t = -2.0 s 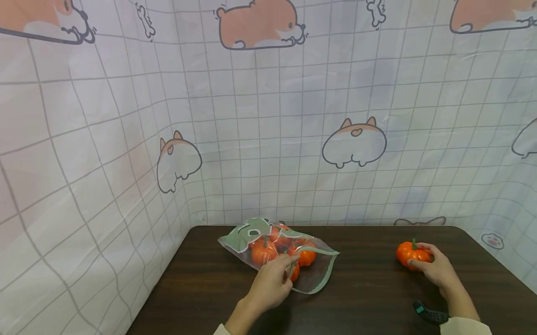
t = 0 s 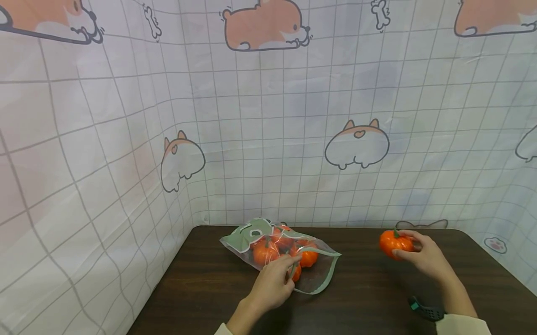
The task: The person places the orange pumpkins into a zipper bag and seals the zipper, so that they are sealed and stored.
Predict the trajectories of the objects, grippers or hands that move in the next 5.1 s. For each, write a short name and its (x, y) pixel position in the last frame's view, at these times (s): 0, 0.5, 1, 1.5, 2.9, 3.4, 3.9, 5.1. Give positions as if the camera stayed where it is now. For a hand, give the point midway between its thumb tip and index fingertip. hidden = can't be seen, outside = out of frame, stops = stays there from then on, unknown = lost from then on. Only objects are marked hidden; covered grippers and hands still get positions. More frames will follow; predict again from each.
small orange pumpkin: (395, 244) (384, 238) (369, 236) (357, 248) (326, 273) (323, 275) (324, 274) (320, 273)
right hand: (389, 238) (379, 234) (365, 232) (355, 244) (326, 266) (322, 268) (322, 269) (327, 275)

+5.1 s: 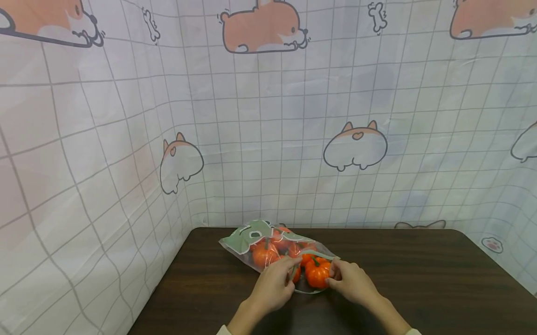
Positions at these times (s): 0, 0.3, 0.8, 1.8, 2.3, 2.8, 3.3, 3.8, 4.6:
small orange pumpkin: (319, 274) (316, 272) (314, 270) (310, 259) (310, 258) (312, 259) (316, 258) (318, 253) (319, 251)
left hand: (296, 266) (296, 265) (296, 266) (296, 268) (297, 267) (299, 268) (309, 269) (309, 274) (310, 290)
right hand: (326, 276) (323, 275) (318, 275) (318, 267) (317, 269) (321, 262) (320, 254) (329, 251) (333, 255)

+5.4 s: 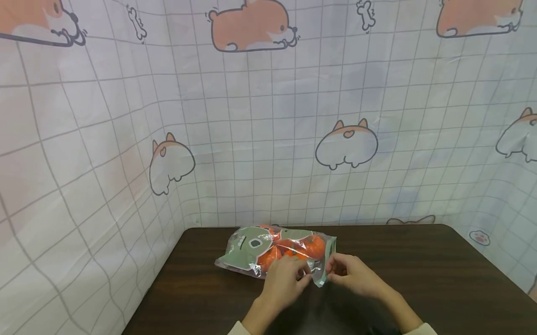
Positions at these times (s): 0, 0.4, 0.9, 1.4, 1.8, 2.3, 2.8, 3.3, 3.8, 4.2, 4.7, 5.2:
small orange pumpkin: (313, 247) (315, 246) (316, 247) (315, 247) (315, 246) (315, 247) (316, 248) (317, 249) (319, 251) (321, 252) (325, 254) (329, 256)
left hand: (307, 272) (310, 267) (309, 269) (312, 270) (312, 270) (310, 269) (308, 270) (305, 269) (302, 267) (299, 265) (298, 264) (295, 262)
right hand: (324, 271) (322, 274) (322, 268) (320, 268) (321, 267) (321, 268) (322, 270) (323, 271) (326, 271) (328, 270) (332, 266) (337, 265)

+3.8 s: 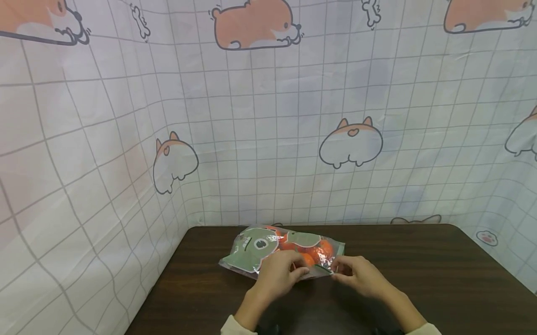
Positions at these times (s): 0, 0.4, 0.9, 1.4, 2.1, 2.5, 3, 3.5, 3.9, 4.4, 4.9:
clear zipper bag with green cartoon print: (284, 253) (286, 254) (288, 254) (291, 254) (294, 254) stops
small orange pumpkin: (323, 250) (325, 252) (328, 254) (333, 256) (335, 257) (338, 258) stops
left hand: (306, 267) (303, 265) (302, 263) (299, 262) (298, 261) (297, 259) (295, 258) (293, 256) stops
right hand: (329, 271) (332, 270) (336, 266) (341, 265) (347, 263) (350, 263) (353, 262) (356, 261) (358, 261) stops

